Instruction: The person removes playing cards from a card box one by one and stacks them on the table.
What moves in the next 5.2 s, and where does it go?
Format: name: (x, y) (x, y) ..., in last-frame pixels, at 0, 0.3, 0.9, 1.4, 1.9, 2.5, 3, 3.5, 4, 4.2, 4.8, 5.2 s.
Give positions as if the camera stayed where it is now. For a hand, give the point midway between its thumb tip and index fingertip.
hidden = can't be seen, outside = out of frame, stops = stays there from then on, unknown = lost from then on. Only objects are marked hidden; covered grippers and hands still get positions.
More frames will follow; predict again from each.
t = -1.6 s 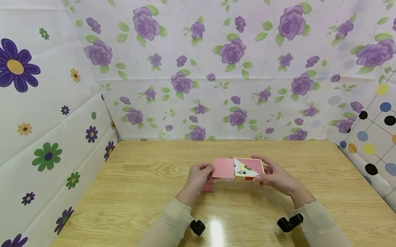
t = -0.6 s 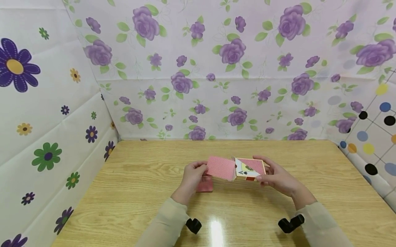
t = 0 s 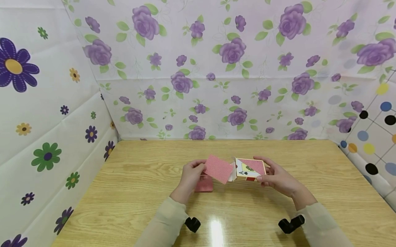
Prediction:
red-backed playing card: (218, 169) (216, 170) (212, 170) (210, 171) (209, 170) (207, 170) (204, 170) (203, 170) (203, 170) (203, 170) (202, 173) (203, 175)
left hand: (204, 163) (203, 162) (199, 159) (199, 160) (198, 159) (195, 157) (196, 157) (194, 156) (193, 157) (193, 157) (193, 161) (192, 162)

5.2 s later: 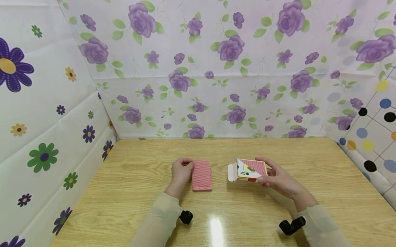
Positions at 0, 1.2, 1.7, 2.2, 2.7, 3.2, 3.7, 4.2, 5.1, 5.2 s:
red-backed playing card: (202, 174) (202, 176) (202, 177) (203, 179) (206, 182) stops
left hand: (191, 161) (192, 164) (193, 165) (193, 166) (194, 166) (195, 165) (198, 163) (202, 161) (209, 162) (210, 162)

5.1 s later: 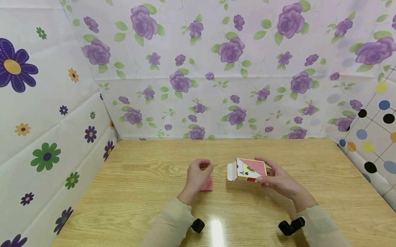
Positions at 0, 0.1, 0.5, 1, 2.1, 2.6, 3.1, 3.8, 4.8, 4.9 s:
left hand: (209, 163) (210, 163) (214, 163) (221, 165) (227, 168) (229, 168) (227, 168) stops

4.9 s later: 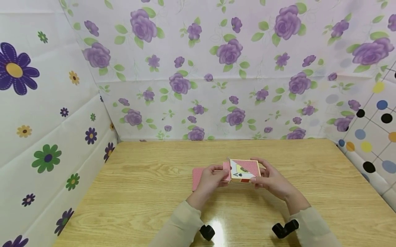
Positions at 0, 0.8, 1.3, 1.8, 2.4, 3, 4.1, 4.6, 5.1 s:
red-backed playing card: (226, 171) (226, 169) (225, 169) (224, 168) (222, 168) (221, 167) (217, 167) (213, 167) (208, 169)
left hand: (224, 168) (221, 168) (218, 168) (216, 167) (213, 165) (209, 162) (203, 160) (200, 161) (197, 158)

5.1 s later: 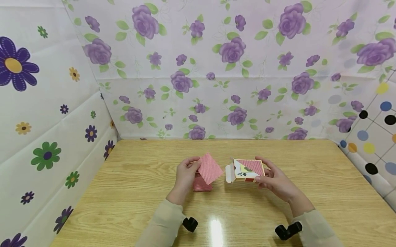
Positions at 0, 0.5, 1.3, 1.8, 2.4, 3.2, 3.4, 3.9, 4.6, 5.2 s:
red-backed playing card: (209, 169) (208, 168) (203, 170) (202, 171) (201, 172) (202, 174) stops
left hand: (198, 158) (195, 158) (194, 157) (193, 158) (192, 159) (193, 162) (194, 163) (193, 164) stops

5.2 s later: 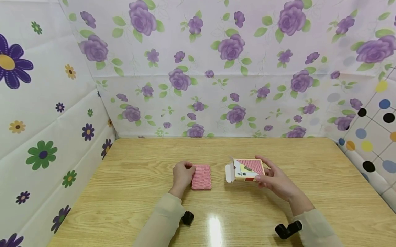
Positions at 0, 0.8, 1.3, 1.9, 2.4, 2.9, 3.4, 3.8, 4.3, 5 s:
left hand: (192, 165) (192, 166) (190, 164) (194, 163) (201, 164) (213, 166) (220, 167) (222, 168) (224, 169) (225, 171)

